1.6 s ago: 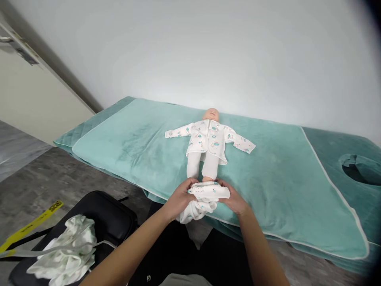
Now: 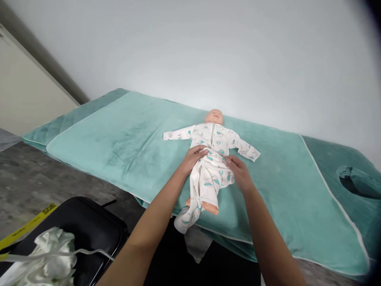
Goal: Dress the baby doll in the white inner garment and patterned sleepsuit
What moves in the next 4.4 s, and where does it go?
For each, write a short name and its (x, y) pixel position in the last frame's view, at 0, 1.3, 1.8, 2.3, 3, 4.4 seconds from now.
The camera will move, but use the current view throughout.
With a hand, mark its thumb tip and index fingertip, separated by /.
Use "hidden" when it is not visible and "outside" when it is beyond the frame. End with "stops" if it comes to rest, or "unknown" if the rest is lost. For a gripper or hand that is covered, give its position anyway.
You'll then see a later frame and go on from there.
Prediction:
patterned baby pants: (207, 176) (199, 177) (196, 182) stops
left hand: (208, 151)/(208, 151) (198, 162)/(202, 157) (191, 153)/(196, 157) (193, 166)/(198, 162) (198, 169)/(198, 163) (193, 170)/(192, 165)

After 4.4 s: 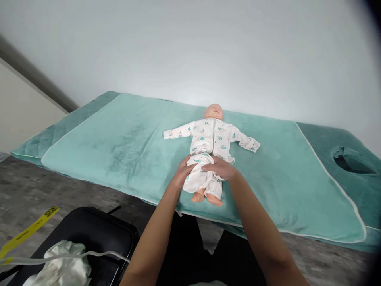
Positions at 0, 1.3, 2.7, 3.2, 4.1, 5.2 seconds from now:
patterned baby pants: (201, 174) (205, 174) (198, 196) (201, 194) (202, 174) (210, 166)
patterned baby jacket: (211, 136) (211, 136) (211, 136) (211, 136) (211, 136) (214, 126)
left hand: (199, 165)/(196, 161) (198, 170)/(196, 157) (194, 198)/(191, 195) (198, 195)/(197, 189) (200, 145)/(196, 139) (207, 143)/(205, 133)
right hand: (201, 168)/(198, 166) (207, 182)/(196, 161) (199, 193)/(199, 182) (203, 191)/(202, 181) (230, 150)/(228, 150) (220, 144)/(222, 138)

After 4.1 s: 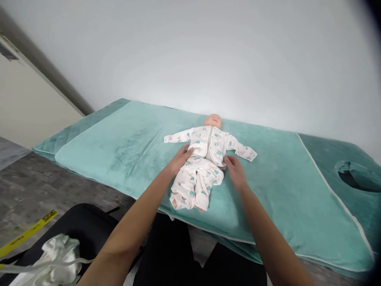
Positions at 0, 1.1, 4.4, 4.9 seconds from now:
patterned baby pants: (197, 180) (205, 171) stops
patterned baby jacket: (209, 142) (212, 134) (213, 137) (213, 137)
left hand: (195, 151)/(193, 145) (203, 149)/(202, 140) (171, 147)/(172, 145) (171, 147)/(172, 146)
right hand: (224, 157)/(223, 157) (215, 151)/(217, 146) unknown

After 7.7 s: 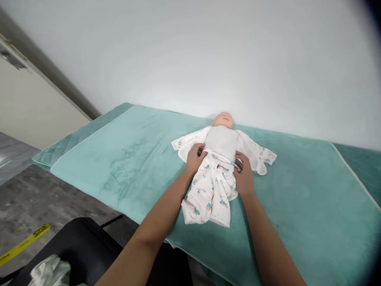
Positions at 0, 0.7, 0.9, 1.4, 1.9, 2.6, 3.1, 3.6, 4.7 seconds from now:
patterned baby pants: (211, 187) (212, 177) (214, 177) (214, 176) (213, 179) (213, 178) (214, 180) (213, 176) (215, 174)
left hand: (205, 153)/(205, 147) (209, 141)/(203, 143) (208, 140)/(204, 145) (208, 136)/(205, 140) (201, 154)/(203, 150) (205, 149)/(203, 145) (204, 149)/(204, 143) (205, 137)/(204, 141) (204, 141)/(206, 140)
right hand: (235, 168)/(235, 157) (232, 144)/(234, 144) (235, 142)/(234, 145) (234, 140)/(234, 144) (235, 146)/(236, 153) (234, 153)/(240, 156) (235, 151)/(240, 150) (236, 148)/(238, 146) (235, 141)/(236, 146)

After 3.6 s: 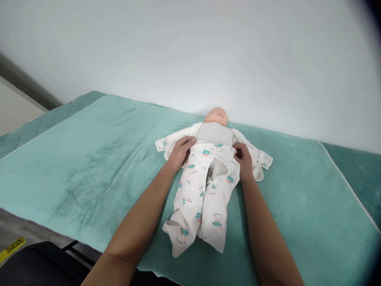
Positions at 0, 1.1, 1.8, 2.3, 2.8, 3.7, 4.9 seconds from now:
patterned baby pants: (205, 189) (208, 185) (213, 185) (209, 181) (206, 180) (210, 186) (207, 185)
left hand: (195, 141)/(195, 145) (194, 144)/(197, 143) (203, 152)/(206, 145) (205, 147)/(204, 142) (203, 145)/(200, 140) (205, 145)/(205, 139) (192, 135)/(192, 137)
right hand: (232, 153)/(234, 150) (230, 144)/(230, 149) (230, 154)/(229, 146) (226, 149)/(224, 142) (225, 150)/(225, 144) (221, 155)/(223, 149) (230, 143)/(231, 143)

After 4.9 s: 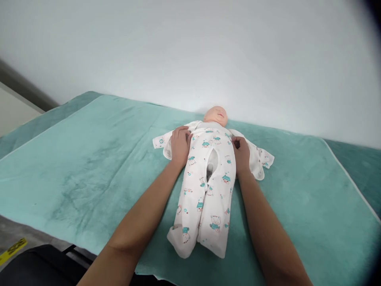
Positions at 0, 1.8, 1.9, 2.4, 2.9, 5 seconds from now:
patterned baby pants: (207, 185) (210, 195) (210, 202) (207, 218) stops
baby doll: (213, 145) (213, 151) (213, 154) (213, 161) stops
patterned baby jacket: (213, 144) (213, 144) (213, 144) (213, 144) (213, 149) (215, 153)
left hand: (191, 134)/(191, 136) (195, 178)/(198, 169) (193, 175)/(196, 167) (187, 183)/(191, 176) (165, 165)/(163, 159) (165, 162)/(163, 159)

